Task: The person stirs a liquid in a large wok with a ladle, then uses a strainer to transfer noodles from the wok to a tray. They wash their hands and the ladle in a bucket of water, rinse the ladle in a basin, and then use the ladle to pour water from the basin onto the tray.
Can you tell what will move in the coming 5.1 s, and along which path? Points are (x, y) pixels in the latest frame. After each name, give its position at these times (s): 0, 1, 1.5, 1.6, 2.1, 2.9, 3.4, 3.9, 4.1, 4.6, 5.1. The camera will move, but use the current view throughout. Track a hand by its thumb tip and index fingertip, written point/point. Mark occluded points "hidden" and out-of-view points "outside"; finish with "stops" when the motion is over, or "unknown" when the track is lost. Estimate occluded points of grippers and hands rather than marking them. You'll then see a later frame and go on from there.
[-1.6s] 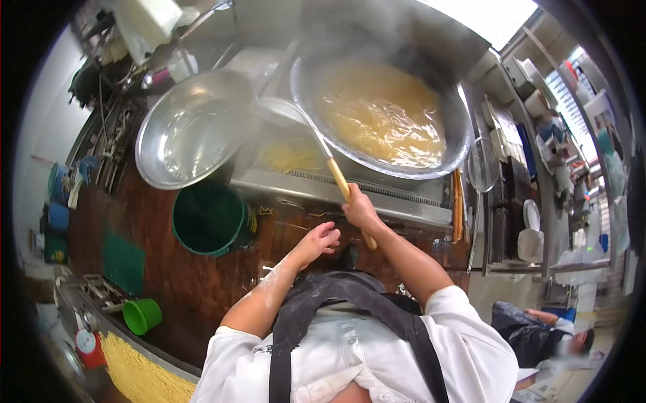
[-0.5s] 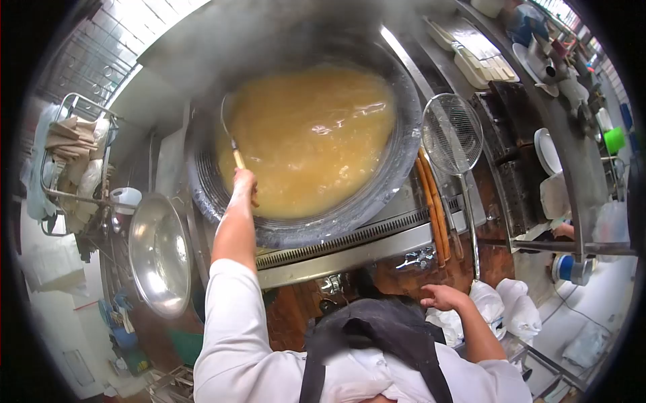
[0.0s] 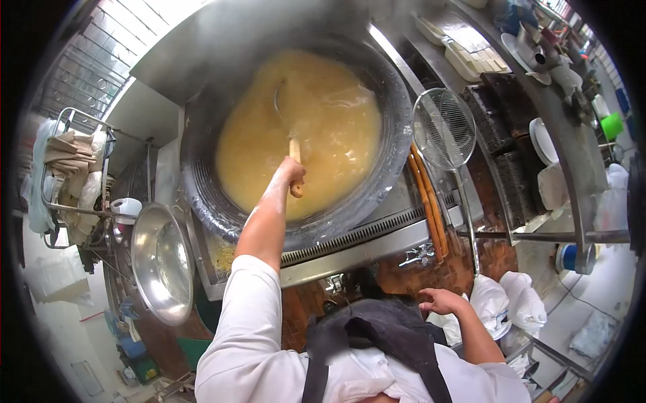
fine mesh strainer with wooden handle: (289, 121) (217, 157) (153, 293) (155, 298) (188, 288) (192, 188) (254, 119) (305, 124) (315, 142) (268, 193) (157, 291)
left hand: (300, 174)/(297, 167) (245, 237)/(240, 231) (200, 352)/(190, 343) (205, 357)/(194, 347) (237, 350)/(220, 339) (211, 249)/(199, 239) (272, 151)/(265, 150) (313, 177)/(305, 166) (328, 201)/(322, 191) (276, 274)/(279, 260) (208, 351)/(191, 333)
right hand: (420, 307)/(422, 293) (414, 326)/(418, 311) (412, 317)/(412, 307) (415, 310)/(415, 301) (411, 315)/(413, 307) (387, 280)/(384, 260) (421, 272)/(418, 254) (414, 275)/(411, 257) (407, 288)/(406, 269) (380, 332)/(380, 312) (341, 335)/(334, 317)

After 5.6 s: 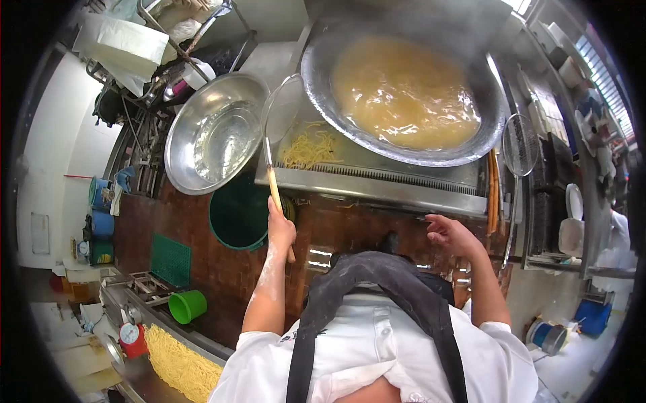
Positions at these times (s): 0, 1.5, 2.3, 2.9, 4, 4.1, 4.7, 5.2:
fine mesh strainer with wooden handle: (273, 129) (366, 62) (455, 110) (418, 92) (307, 128) (301, 122) (424, 46) (465, 60)
left hand: (284, 218)/(268, 196) (327, 92)/(328, 83) (444, 151)/(439, 144) (410, 174)/(402, 163) (290, 222)/(289, 211) (288, 222)/(288, 212) (315, 165)/(308, 159) (329, 161)/(320, 158)
right hand: (431, 236)/(429, 218) (482, 229)/(481, 219) (480, 227)/(479, 213) (451, 209)/(447, 201) (359, 196)/(362, 183) (356, 192)/(358, 178) (442, 123)/(444, 125) (473, 90)/(476, 94)

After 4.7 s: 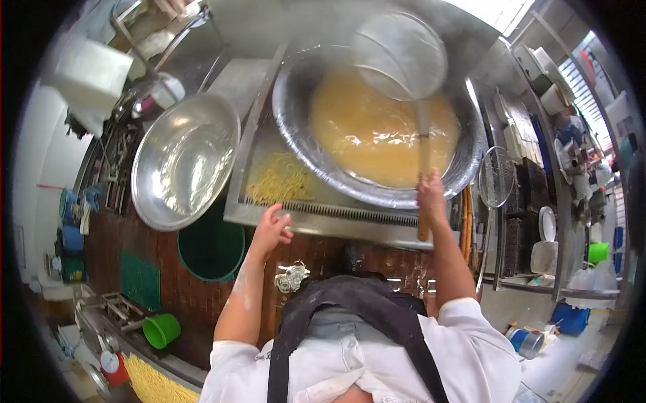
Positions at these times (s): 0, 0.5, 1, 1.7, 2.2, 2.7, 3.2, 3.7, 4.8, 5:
fine mesh strainer with wooden handle: (412, 86) (447, 91) (377, 92) (333, 147) (284, 171) (325, 125) (462, 87) (399, 112) (283, 176) (279, 167)
left hand: (287, 216)/(280, 206) (302, 208)/(292, 202) (296, 210)/(287, 204) (273, 243)/(268, 226) (260, 261)/(256, 244) (286, 239)/(280, 223) (294, 216)/(285, 207) (296, 216)/(286, 207) (261, 264)/(253, 247) (256, 264)/(249, 248)
right hand: (423, 172)/(424, 172) (453, 123)/(455, 126) (398, 128)/(401, 128) (367, 220)/(372, 215) (346, 246)/(345, 233) (382, 214)/(382, 203) (471, 127)/(474, 127) (419, 152)/(419, 155) (349, 244)/(347, 232) (347, 243)/(345, 229)

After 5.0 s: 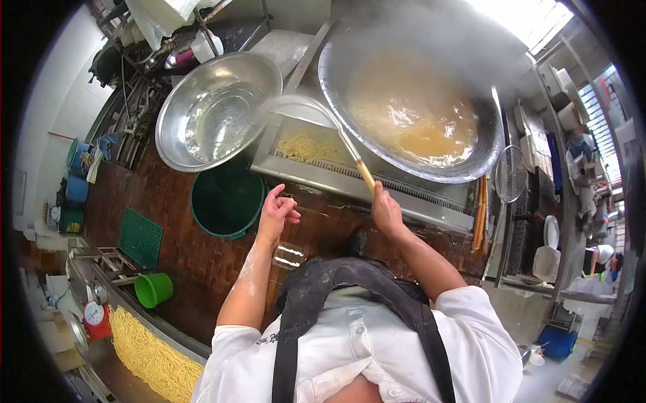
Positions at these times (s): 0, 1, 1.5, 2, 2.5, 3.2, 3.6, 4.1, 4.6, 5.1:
fine mesh strainer with wooden handle: (325, 117) (469, 105) (426, 130) (388, 121) (329, 125) (463, 71) (472, 85) (412, 77) (392, 113) (347, 111)
left hand: (291, 200)/(284, 186) (329, 167)/(318, 159) (316, 182)/(309, 172) (294, 201)/(289, 187) (274, 212)/(268, 198) (317, 154)/(307, 146) (313, 166)/(301, 161) (308, 181)/(294, 176) (294, 186)/(285, 175) (272, 215)/(268, 199)
right hand: (378, 199)/(378, 185) (481, 139)/(483, 139) (442, 179)/(443, 182) (403, 193)/(408, 190) (377, 199)/(378, 194) (470, 132)/(476, 127) (473, 114)/(475, 114) (433, 109)/(434, 109) (419, 160)/(423, 162) (376, 195)/(386, 189)

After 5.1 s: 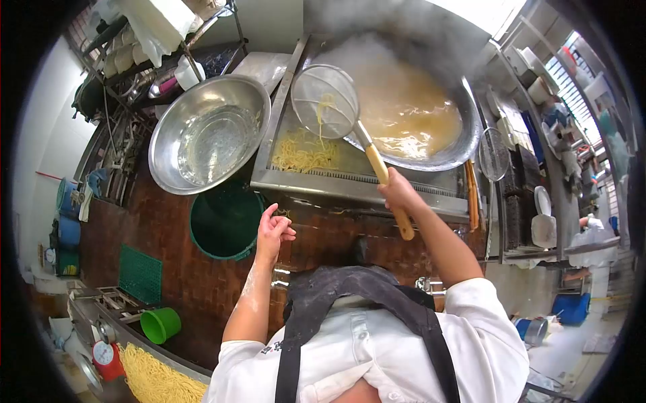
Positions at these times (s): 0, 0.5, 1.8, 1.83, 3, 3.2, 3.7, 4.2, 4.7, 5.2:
fine mesh strainer with wooden handle: (339, 116) (329, 132) (488, 167) (488, 167) (494, 169) stops
steel saucepan-shaped ladle: hidden hidden (566, 144) (566, 144) (562, 129) (565, 122) (501, 109) (450, 131) (420, 133) (386, 128)
left hand: (285, 219)/(277, 205) (297, 228)/(289, 213) (444, 191)/(431, 179) (444, 192)/(432, 179) (424, 196)/(406, 185) (426, 198)/(408, 186) (416, 211)/(398, 201) (382, 237)/(365, 229) (346, 251)/(331, 241) (314, 246)/(301, 235)
right hand: (379, 186)/(386, 180) (379, 202)/(379, 192) (482, 217)/(497, 206) (482, 217)/(496, 206) (557, 136)/(557, 137) (554, 139)/(553, 140) (495, 134)/(499, 132) (452, 153)/(451, 150) (426, 160)/(427, 163) (398, 160)/(402, 163)

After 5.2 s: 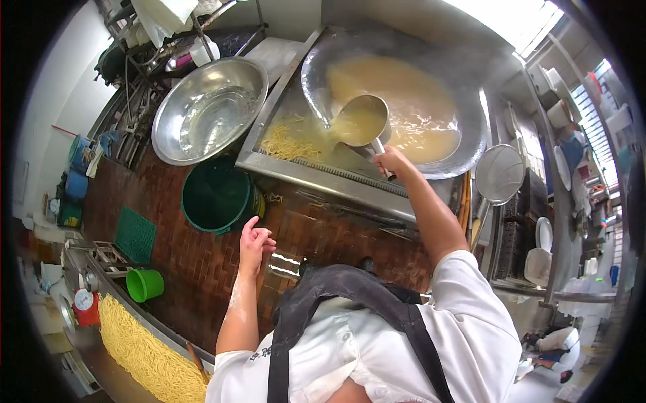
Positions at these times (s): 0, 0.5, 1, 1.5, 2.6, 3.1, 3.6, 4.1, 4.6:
steel saucepan-shaped ladle: (364, 123) (345, 113) (328, 98) (437, 109) (374, 121) (357, 113) (344, 101) (342, 88) (442, 133)
left hand: (265, 230)/(258, 218) (253, 225)/(249, 213) (279, 204)/(270, 193) (298, 185)/(289, 176) (284, 202)/(275, 191) (279, 213)/(269, 203) (277, 216)/(267, 205) (291, 200)/(280, 190) (287, 206)/(277, 197)
right hand: (374, 159)/(379, 163) (347, 152)/(354, 149) (345, 144)/(347, 138) (438, 141)/(441, 140) (388, 160)/(391, 159) (364, 153)/(368, 149) (352, 146)/(358, 138) (366, 134)/(366, 129) (440, 156)/(445, 155)

